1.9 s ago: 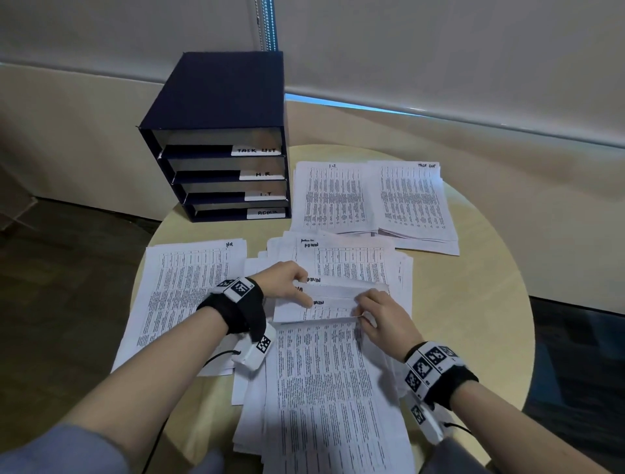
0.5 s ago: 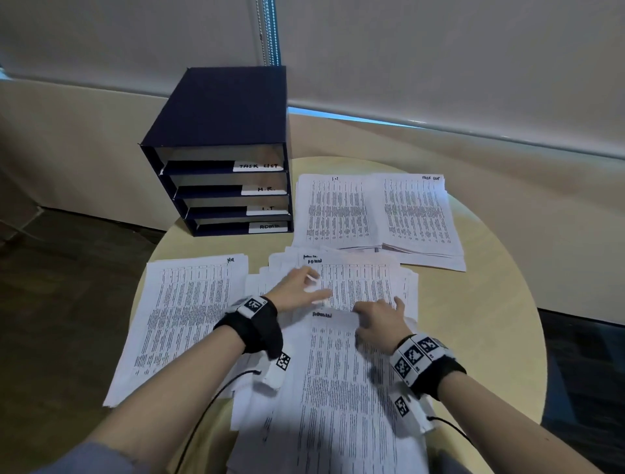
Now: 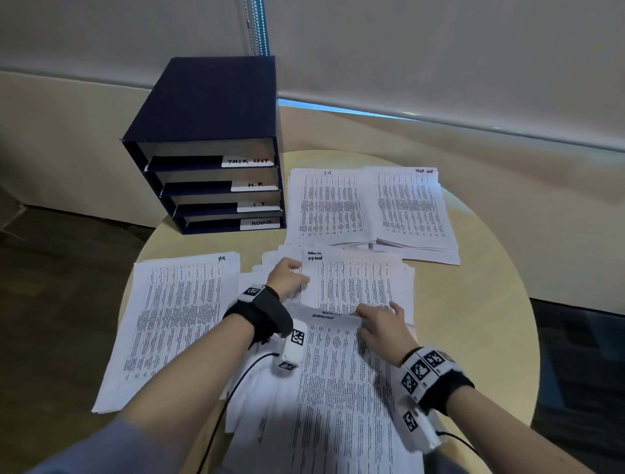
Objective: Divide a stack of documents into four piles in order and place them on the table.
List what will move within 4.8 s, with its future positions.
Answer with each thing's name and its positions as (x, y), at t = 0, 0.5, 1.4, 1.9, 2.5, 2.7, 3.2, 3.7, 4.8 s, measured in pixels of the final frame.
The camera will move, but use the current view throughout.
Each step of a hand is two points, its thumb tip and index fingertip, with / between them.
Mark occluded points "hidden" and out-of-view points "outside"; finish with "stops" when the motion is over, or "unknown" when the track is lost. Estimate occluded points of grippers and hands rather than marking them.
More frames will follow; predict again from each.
stack of printed sheets marked Admin: (344, 393) (346, 398) (348, 413) (350, 406) (350, 410) (350, 409) stops
left hand: (304, 280)/(299, 266) (293, 309)/(298, 298) (299, 276)/(300, 279) (319, 275)/(313, 277) (313, 265)/(310, 267) (308, 268)/(307, 268) (307, 272)/(305, 272) (309, 263)/(303, 256) (329, 258)/(321, 252)
right hand: (365, 324)/(355, 323) (360, 322)/(349, 313) (358, 334)/(350, 335) (362, 335)/(355, 334) stops

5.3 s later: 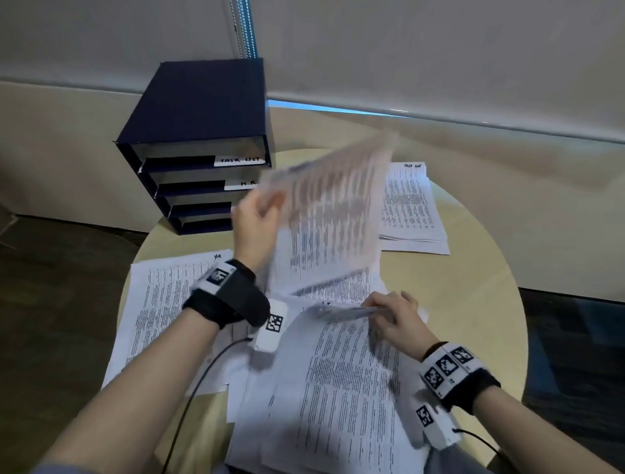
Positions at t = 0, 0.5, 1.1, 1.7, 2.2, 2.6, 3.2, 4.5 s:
stack of printed sheets marked Admin: (347, 389) (376, 379) (355, 394) (351, 398) (350, 395) (342, 395) stops
few printed sheets marked Admin: (327, 217) (305, 307) (325, 301) (321, 302) (316, 297) hidden hidden hidden
left hand: (277, 203)/(279, 187) (281, 285)/(279, 285) (295, 300)/(292, 285) (293, 296)/(286, 300) (276, 290)/(284, 283) (287, 291)/(283, 294) (295, 289)/(293, 300) (288, 293)/(288, 292)
right hand: (377, 316)/(364, 317) (397, 291)/(399, 296) (355, 319)/(353, 319) (347, 322)/(346, 321) (332, 319)/(329, 318) (334, 313)/(327, 304) (330, 318)/(329, 319) (338, 315)/(339, 321)

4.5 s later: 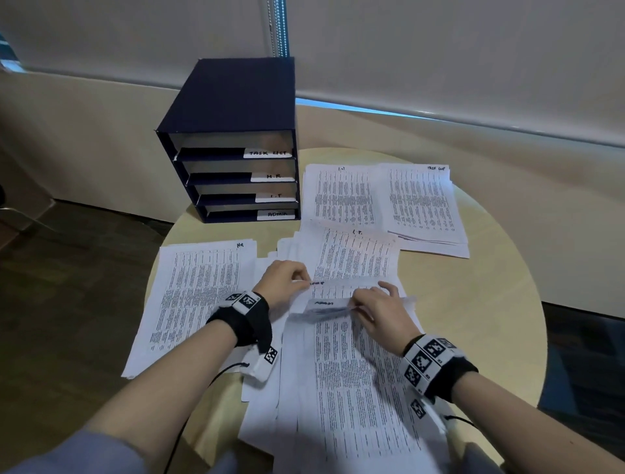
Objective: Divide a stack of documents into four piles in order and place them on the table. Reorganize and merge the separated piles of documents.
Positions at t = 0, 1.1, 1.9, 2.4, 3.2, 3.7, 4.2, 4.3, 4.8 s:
stack of printed sheets marked Admin: (355, 381) (366, 247) (343, 228) (359, 228) (480, 332) stops
stack of printed sheets marked I.T.: hidden (333, 371) (333, 371) (333, 371) (333, 371) (333, 371) (338, 372) (341, 375) (347, 386)
left hand: (307, 283)/(307, 283) (320, 220)/(322, 210) (307, 234)/(300, 231) (316, 251)/(310, 240) (334, 320)/(337, 288) (320, 292)/(312, 301) (293, 308)/(294, 293) (288, 303)/(289, 292) (312, 287)/(305, 291)
right hand: (355, 307)/(356, 312) (412, 233)/(409, 222) (379, 233)/(379, 230) (375, 252)/(382, 242) (545, 355)/(539, 349) (415, 296)/(418, 286) (389, 303)/(390, 300) (396, 308)/(396, 312) (375, 309)/(369, 315)

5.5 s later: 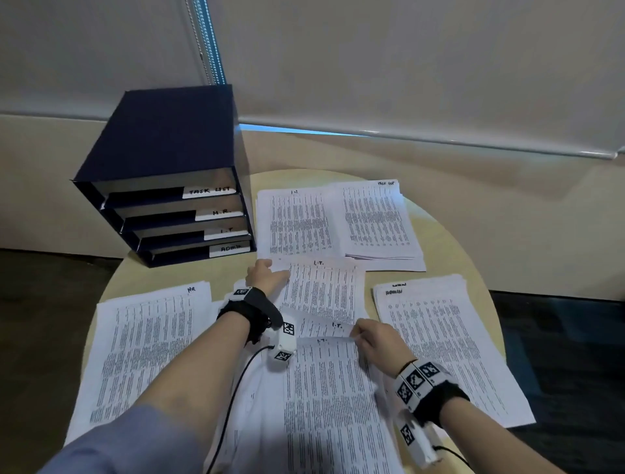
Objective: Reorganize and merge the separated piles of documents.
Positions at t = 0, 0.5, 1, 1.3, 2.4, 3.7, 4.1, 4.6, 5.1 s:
stack of printed sheets marked I.T.: (332, 403) (339, 389) (340, 391) (335, 392) (336, 394) (302, 265) (309, 256) (308, 227) (295, 223)
left hand: (287, 272)/(271, 263) (273, 317)/(268, 315) (256, 342)/(257, 339) (258, 296)/(269, 284) (277, 309)/(274, 311) (265, 271)/(249, 247) (272, 276)/(259, 269) (269, 303)/(267, 288) (273, 317)/(273, 272)
right hand: (356, 336)/(353, 341) (364, 316)/(360, 312) (339, 311)/(329, 307) (334, 312)/(325, 311) (337, 322)/(338, 319) (324, 271)/(334, 256) (316, 262)/(328, 255) (338, 256)/(341, 264) (327, 248)/(332, 232)

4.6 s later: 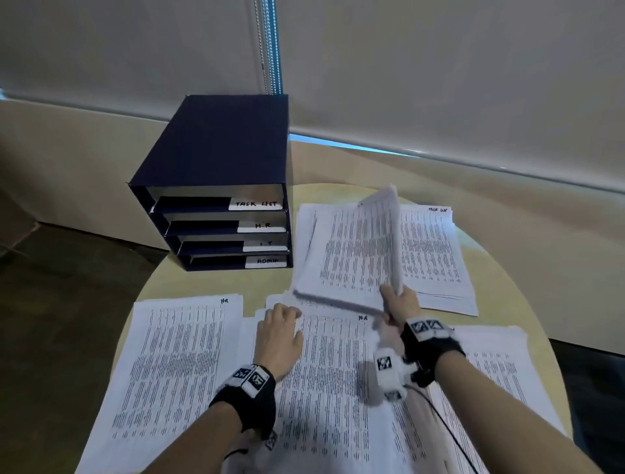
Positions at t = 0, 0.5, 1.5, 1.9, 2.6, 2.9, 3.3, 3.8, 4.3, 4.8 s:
stack of printed sheets marked I.T.: (352, 252) (346, 269) stops
stack of printed sheets marked H.R.: (327, 386) (327, 386) (340, 414) (351, 434) (382, 445) (387, 459) (380, 463) (368, 462) stops
few printed sheets marked H.R.: hidden hidden hidden hidden hidden hidden hidden (342, 322) (341, 321) (329, 320)
left hand: (301, 328)/(300, 311) (304, 344)/(309, 295) (304, 322)/(309, 322) (301, 351)/(303, 357) (264, 322)/(277, 323) (307, 334)/(332, 318) (312, 332)/(342, 302) (302, 339)/(314, 335) (311, 319)/(323, 303) (296, 324)/(296, 317)
right hand: (382, 289)/(384, 299) (370, 278)/(377, 261) (387, 346)/(383, 342) (378, 365)/(378, 374) (432, 378)/(428, 372) (431, 388)/(425, 387) (413, 390)/(407, 387) (403, 387)/(394, 379) (401, 386)/(392, 379) (398, 385)/(389, 379)

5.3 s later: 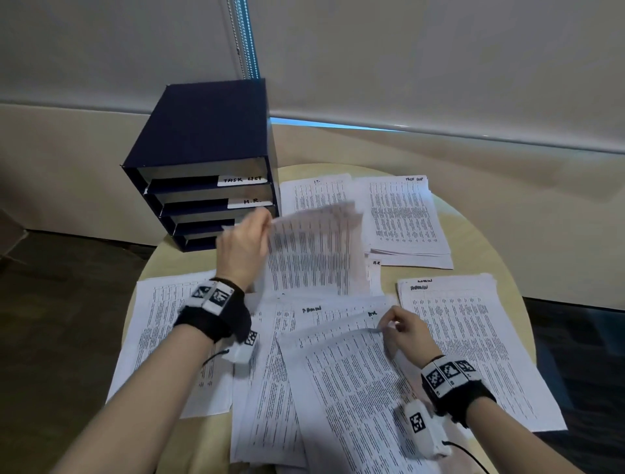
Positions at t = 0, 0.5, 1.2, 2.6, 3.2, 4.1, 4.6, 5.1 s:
stack of printed sheets marked H.R.: (361, 399) (379, 397) (321, 319) (324, 247) (188, 289) (170, 345) stops
few printed sheets marked H.R.: (308, 254) (281, 229) (297, 252) hidden hidden hidden hidden hidden
single printed sheet marked Admin: (324, 317) (324, 317) (324, 317) (324, 317) (373, 398) (357, 401) (348, 402) (353, 404)
left hand: (267, 225)/(267, 225) (221, 209)/(221, 204) (274, 275)/(279, 262) (285, 264)/(279, 254) (145, 303)/(150, 288) (274, 309)/(280, 295) (305, 333)/(287, 328) (305, 320)/(286, 331)
right hand: (389, 330)/(383, 329) (422, 324)/(424, 315) (340, 258)/(335, 259) (345, 259)/(359, 242) (377, 335)/(376, 320) (342, 324)/(348, 332) (373, 327)/(377, 328) (386, 325)/(386, 322)

